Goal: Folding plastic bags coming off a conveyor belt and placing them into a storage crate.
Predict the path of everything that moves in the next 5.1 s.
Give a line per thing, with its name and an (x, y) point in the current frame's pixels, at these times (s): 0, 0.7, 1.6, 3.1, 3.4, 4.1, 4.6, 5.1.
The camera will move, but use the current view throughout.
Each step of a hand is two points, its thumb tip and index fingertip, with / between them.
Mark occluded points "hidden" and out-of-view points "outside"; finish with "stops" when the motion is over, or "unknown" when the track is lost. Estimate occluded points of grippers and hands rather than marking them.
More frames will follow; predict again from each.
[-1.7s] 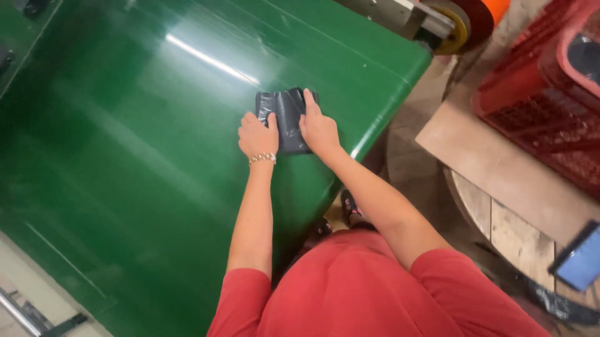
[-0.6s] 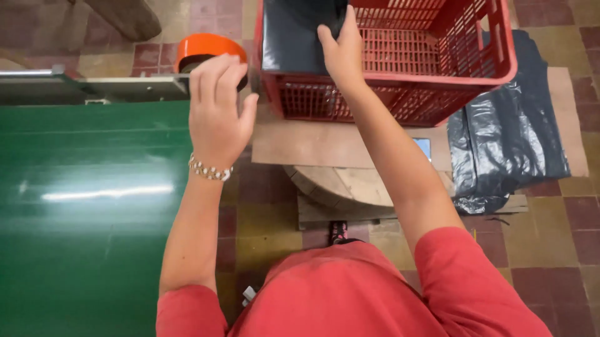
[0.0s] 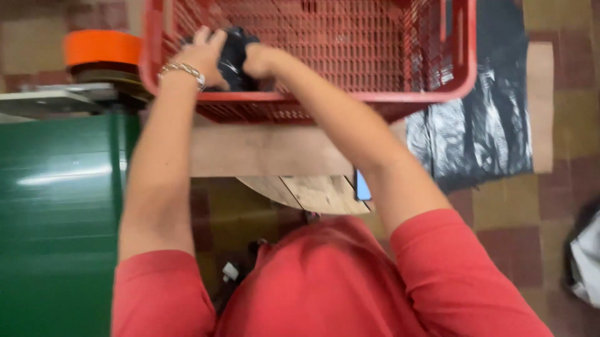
black plastic bag: (234, 60) (242, 82) (220, 88) hidden hidden hidden hidden hidden
left hand: (226, 94)/(222, 38) (226, 105)/(220, 59) unknown
right hand: (246, 67)/(247, 71) (418, 177)/(410, 179) (340, 222)/(339, 225) (123, 275)/(118, 274) (50, 230)/(40, 222) (31, 218)/(52, 211) (42, 211)/(55, 203) (87, 218)/(77, 202)

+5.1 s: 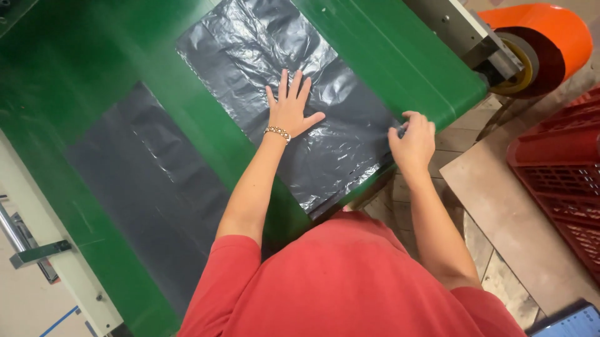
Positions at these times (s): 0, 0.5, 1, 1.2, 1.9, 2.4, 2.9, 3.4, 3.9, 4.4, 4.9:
black plastic bag: (291, 98) (286, 102) (273, 118) (280, 122) (279, 101) (272, 120) (285, 124) (283, 129) (295, 130) (315, 119) (310, 119)
left hand: (325, 115)/(309, 80) (343, 204)/(321, 161) (292, 219)/(289, 214) (236, 136)/(226, 129) (240, 95)/(228, 88) (206, 118)/(242, 110) (241, 151)/(215, 146) (284, 148)/(248, 128) (296, 171)/(292, 159) (287, 121)/(279, 129) (280, 208)/(250, 193)
right hand: (391, 131)/(406, 117) (373, 121)/(388, 116) (397, 135)/(382, 120) (340, 82)/(332, 68) (285, 51)/(285, 28) (310, 82)/(302, 77) (331, 121)/(320, 104) (295, 112)/(290, 80) (297, 176)/(287, 165) (337, 128)/(332, 124) (286, 206)/(278, 198)

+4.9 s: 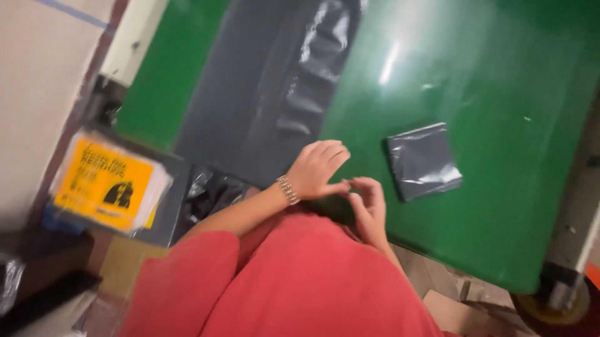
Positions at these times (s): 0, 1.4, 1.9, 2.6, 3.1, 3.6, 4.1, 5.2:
black plastic bag: (267, 80) (256, 68) (284, 48) (300, 40) (281, 51) (278, 57) (294, 83) (421, 160)
left hand: (351, 189)/(348, 153) (165, 140)/(180, 129) outside outside outside (228, 69)/(227, 59) (282, 50)/(280, 79) (424, 133)/(414, 124)
right hand: (354, 193)/(357, 182) (253, 162)/(255, 155) (339, 62)/(343, 55) (349, 7)/(359, 4) (316, 63)/(312, 60) (308, 90)/(303, 76) (276, 115)/(270, 103) (426, 174)/(468, 181)

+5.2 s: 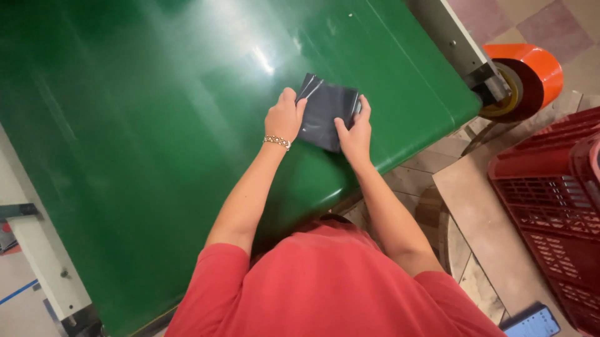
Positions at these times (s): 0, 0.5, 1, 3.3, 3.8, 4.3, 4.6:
black plastic bag: (328, 114) (324, 116) (341, 135) hidden hidden hidden hidden
black plastic bag: (326, 112) (325, 114) (343, 137) outside outside hidden hidden
left hand: (304, 99)/(293, 100) (314, 102)/(297, 96) (332, 137)/(335, 125) unknown
right hand: (336, 119)/(362, 94) (338, 120)/(360, 92) (348, 141)/(361, 90) outside (538, 184)/(538, 169) (362, 167)/(367, 153) (361, 137)/(373, 119)

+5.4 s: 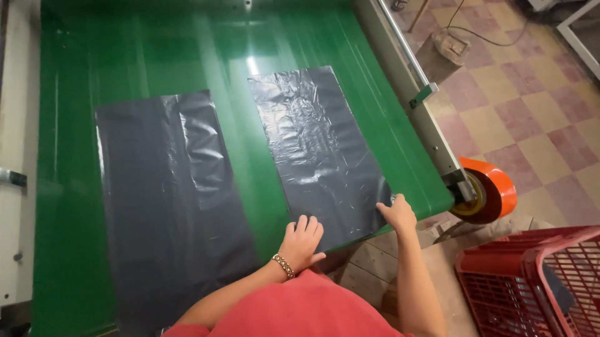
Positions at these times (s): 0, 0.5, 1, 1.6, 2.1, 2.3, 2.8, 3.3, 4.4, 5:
black plastic bag: (321, 154) (324, 148) (314, 140) (305, 137) (304, 138) (307, 149) (310, 154) (307, 159) (334, 173) (333, 174)
left hand: (322, 256)/(319, 225) (316, 233)/(310, 232) (277, 119)/(268, 114) (264, 103)/(257, 105) (250, 109)/(283, 120) (244, 129)/(275, 134) (273, 152)/(261, 134) (292, 183)/(277, 149) (320, 160)/(309, 163) unknown
right hand: (376, 205)/(394, 201) (398, 181)/(403, 164) (369, 132)/(361, 118) (325, 108)/(329, 86) (336, 115)/(335, 112) (348, 157)/(344, 151) (341, 174)/(341, 167) (325, 161)/(336, 136) (348, 183)/(348, 187) (269, 242)/(257, 229)

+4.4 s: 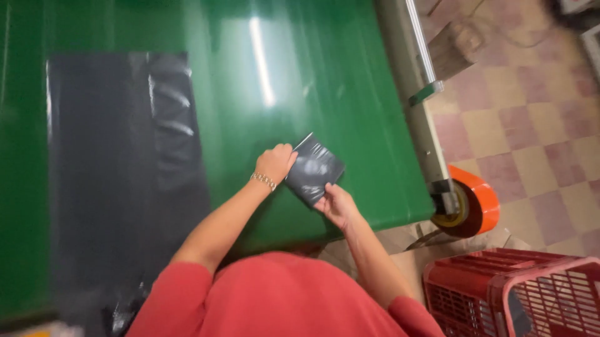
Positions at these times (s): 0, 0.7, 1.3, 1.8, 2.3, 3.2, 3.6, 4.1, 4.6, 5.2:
black plastic bag: (127, 183) (127, 183) (128, 157) (52, 187) (98, 180) (134, 118) (116, 120) (129, 138) (117, 154) (119, 165)
right hand: (325, 182)/(325, 186) (224, 243)/(215, 226) (216, 238)/(213, 217) (154, 239)/(155, 231) (182, 228)/(175, 223) (195, 120)/(203, 115) (201, 158)/(211, 138) (181, 99)/(192, 74) (179, 156)/(170, 156) (124, 167)/(115, 139)

